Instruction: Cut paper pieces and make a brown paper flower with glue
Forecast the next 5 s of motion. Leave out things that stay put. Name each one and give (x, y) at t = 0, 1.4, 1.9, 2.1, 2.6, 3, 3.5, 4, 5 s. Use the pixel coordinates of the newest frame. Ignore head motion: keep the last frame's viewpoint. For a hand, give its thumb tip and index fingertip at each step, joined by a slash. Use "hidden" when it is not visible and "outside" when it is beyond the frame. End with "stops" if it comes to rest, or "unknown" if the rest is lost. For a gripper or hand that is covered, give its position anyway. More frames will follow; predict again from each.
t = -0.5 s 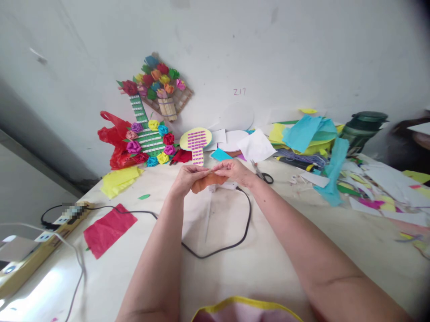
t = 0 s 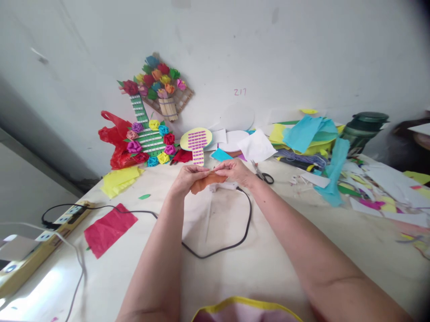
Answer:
left hand: (209, 173)/(209, 171) (213, 174)/(212, 165) (214, 176)/(213, 170) (213, 177)/(213, 171) (194, 172)/(198, 165) (218, 177)/(217, 175) (213, 178)/(213, 176) stops
right hand: (216, 173)/(213, 171) (216, 172)/(213, 168) (215, 177)/(215, 175) (215, 177)/(215, 175) (218, 177)/(218, 175) (218, 178)/(216, 178) (217, 178)/(215, 176) (221, 170)/(217, 166) (216, 178)/(217, 180)

